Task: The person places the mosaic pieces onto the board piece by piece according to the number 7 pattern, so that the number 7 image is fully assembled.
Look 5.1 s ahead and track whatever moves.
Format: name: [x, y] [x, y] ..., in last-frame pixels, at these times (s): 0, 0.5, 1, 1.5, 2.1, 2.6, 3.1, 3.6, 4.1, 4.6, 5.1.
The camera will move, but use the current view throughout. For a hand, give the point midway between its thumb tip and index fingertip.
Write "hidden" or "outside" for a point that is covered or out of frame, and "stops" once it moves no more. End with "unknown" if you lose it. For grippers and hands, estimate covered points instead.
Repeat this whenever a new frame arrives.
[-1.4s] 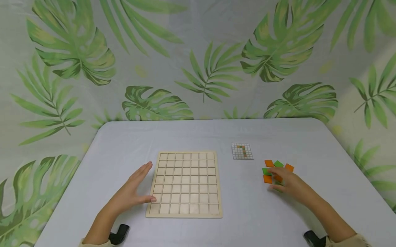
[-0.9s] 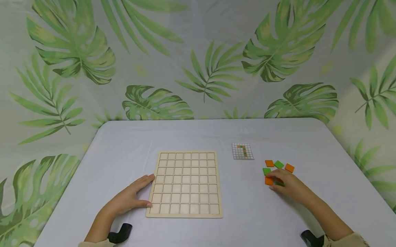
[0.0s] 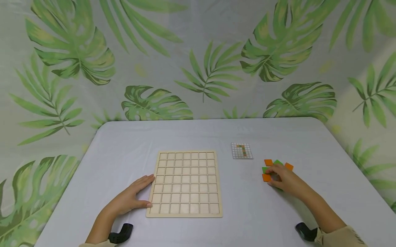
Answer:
orange square tile: [267, 178] [266, 180] [235, 157] [189, 153] [179, 162] stops
green square tile: [265, 170] [265, 170] [265, 170] [265, 170] [265, 170] [265, 170] [265, 170] [265, 170] [265, 170] [266, 172] [251, 160]
right hand: [268, 178] [267, 180] [237, 158] [193, 153] [182, 162] [181, 161] [200, 151] [245, 155] [264, 166] [266, 172] [252, 161]

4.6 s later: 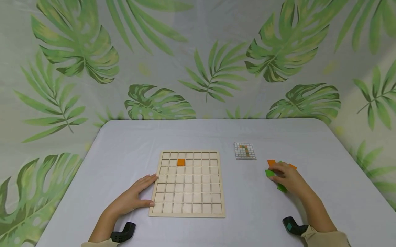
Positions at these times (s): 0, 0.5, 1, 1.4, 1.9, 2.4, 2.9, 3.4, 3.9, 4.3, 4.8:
green square tile: [270, 173] [254, 161] [208, 151] [192, 158] [189, 163] stops
orange square tile: [272, 163] [272, 163] [272, 163] [272, 163] [272, 163] [272, 163] [272, 163] [272, 163] [271, 163] [272, 162] [254, 149]
right hand: [270, 173] [255, 161] [210, 151] [194, 158] [190, 163] [191, 160] [215, 151] [261, 152] [274, 161] [274, 161] [256, 149]

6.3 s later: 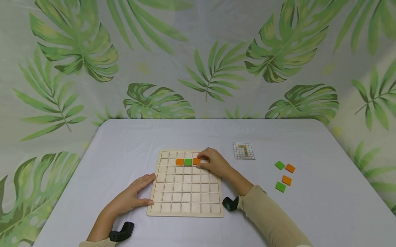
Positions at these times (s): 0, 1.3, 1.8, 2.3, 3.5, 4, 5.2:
green square tile: [280, 165] hidden [280, 164] [279, 163] [204, 164] [197, 170] [196, 170]
right hand: [199, 162] [260, 151] [280, 161] [280, 162] [207, 164] [198, 170] [243, 163]

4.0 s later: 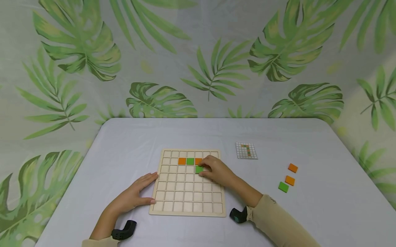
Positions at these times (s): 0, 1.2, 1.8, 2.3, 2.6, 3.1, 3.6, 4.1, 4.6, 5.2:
orange square tile: [290, 180] [290, 180] [290, 180] [290, 180] [290, 176] [260, 163] [222, 170] [203, 177] [198, 177] [198, 177]
right hand: [201, 170] [245, 163] [287, 175] [293, 181] [293, 175] [264, 165] [226, 171] [206, 177] [202, 177] [218, 171]

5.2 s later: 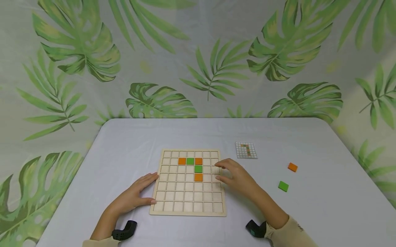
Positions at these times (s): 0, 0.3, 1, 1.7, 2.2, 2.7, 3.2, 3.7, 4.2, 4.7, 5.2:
green square tile: [283, 186] [283, 186] [283, 185] [265, 175] [226, 172] [203, 183] [199, 187] stops
right hand: [218, 171] [248, 172] [283, 183] [267, 176] [228, 173] [205, 183] [201, 187] [200, 186] [215, 178] [265, 165] [291, 166]

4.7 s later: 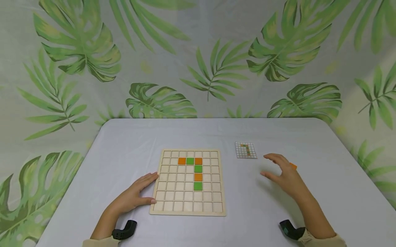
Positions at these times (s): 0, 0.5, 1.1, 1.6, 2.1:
orange square tile: [294, 166] [294, 166] [289, 169] [262, 164] [219, 181]
right hand: [264, 165] [290, 166] [291, 168] [264, 165] [222, 181]

